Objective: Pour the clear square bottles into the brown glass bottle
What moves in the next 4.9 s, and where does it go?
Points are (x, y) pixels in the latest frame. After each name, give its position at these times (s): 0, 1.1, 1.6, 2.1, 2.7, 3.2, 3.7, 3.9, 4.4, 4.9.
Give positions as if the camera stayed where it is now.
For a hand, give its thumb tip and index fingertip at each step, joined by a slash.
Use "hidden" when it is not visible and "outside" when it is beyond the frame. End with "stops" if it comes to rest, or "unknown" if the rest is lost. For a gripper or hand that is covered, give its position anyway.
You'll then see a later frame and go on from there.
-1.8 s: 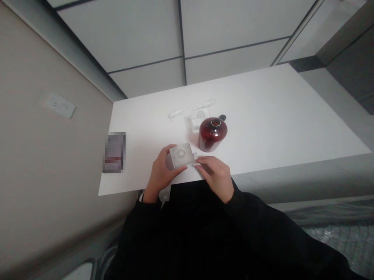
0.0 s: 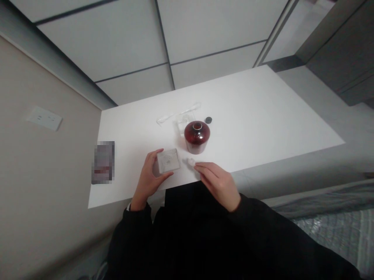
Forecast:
crumpled white tissue: (191, 163) (203, 157) (256, 127) (222, 140) (216, 124) (207, 150) (229, 138) (188, 171) (251, 134) (247, 140)
right hand: (201, 173)/(193, 168) (201, 179)/(202, 160) (247, 139)/(252, 127) (227, 160)/(225, 142) (224, 137)/(218, 128) (218, 169)/(208, 152) (228, 156)/(228, 141) (192, 201)/(188, 179) (239, 158)/(251, 136) (248, 159)/(246, 144)

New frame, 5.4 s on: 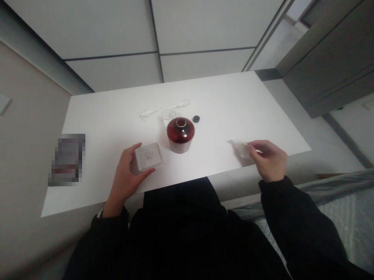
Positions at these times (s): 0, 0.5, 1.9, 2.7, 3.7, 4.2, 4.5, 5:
clear square glass bottle: (147, 157) (147, 157) (147, 160) (147, 162) (148, 159) (136, 154) (142, 147) (138, 134)
brown glass bottle: (181, 134) (181, 134) (181, 134) (181, 134) (215, 127) (219, 137) (182, 144) (170, 150)
crumpled white tissue: (243, 149) (211, 149) (232, 108) (199, 93) (198, 104) stops
left hand: (154, 166)/(141, 144) (154, 166)/(141, 144) (150, 167)/(139, 147) (148, 168)/(140, 150) (153, 168)/(140, 150) (146, 162)/(127, 144) (151, 157)/(130, 136) (146, 147)/(123, 121)
right hand: (245, 144)/(244, 145) (220, 166)/(215, 151) (230, 124)/(233, 113) (197, 106)/(197, 98) (205, 140)/(224, 110) (210, 149)/(232, 121) (176, 160)/(184, 128) (166, 169)/(175, 136)

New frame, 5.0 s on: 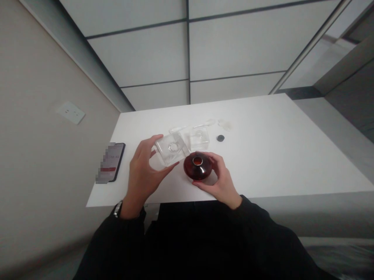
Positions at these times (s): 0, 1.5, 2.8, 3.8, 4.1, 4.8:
clear square glass bottle: (171, 149) (178, 146) stops
left hand: (176, 160)/(162, 137) (176, 154)/(174, 134) (176, 153)/(182, 136) (177, 154)/(180, 136) stops
right hand: (190, 184)/(201, 153) (221, 172)/(218, 146) (258, 155)/(251, 143) stops

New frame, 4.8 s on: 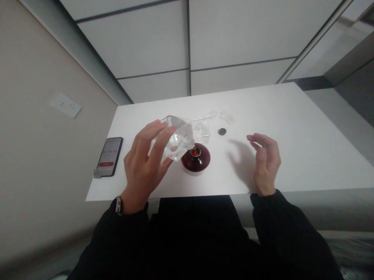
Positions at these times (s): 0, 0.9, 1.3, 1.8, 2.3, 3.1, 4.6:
right hand: (259, 148)/(254, 136) (245, 150)/(263, 169) (246, 150)/(261, 166) (245, 151)/(260, 165) (245, 151)/(259, 165) (241, 149)/(256, 164) (242, 150)/(256, 164)

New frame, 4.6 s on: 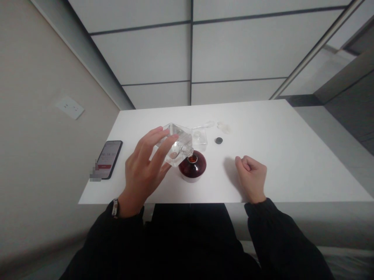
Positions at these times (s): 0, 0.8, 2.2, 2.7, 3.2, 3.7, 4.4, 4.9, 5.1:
left hand: (170, 151)/(175, 137) (170, 151)/(176, 137) (171, 151)/(178, 136) stops

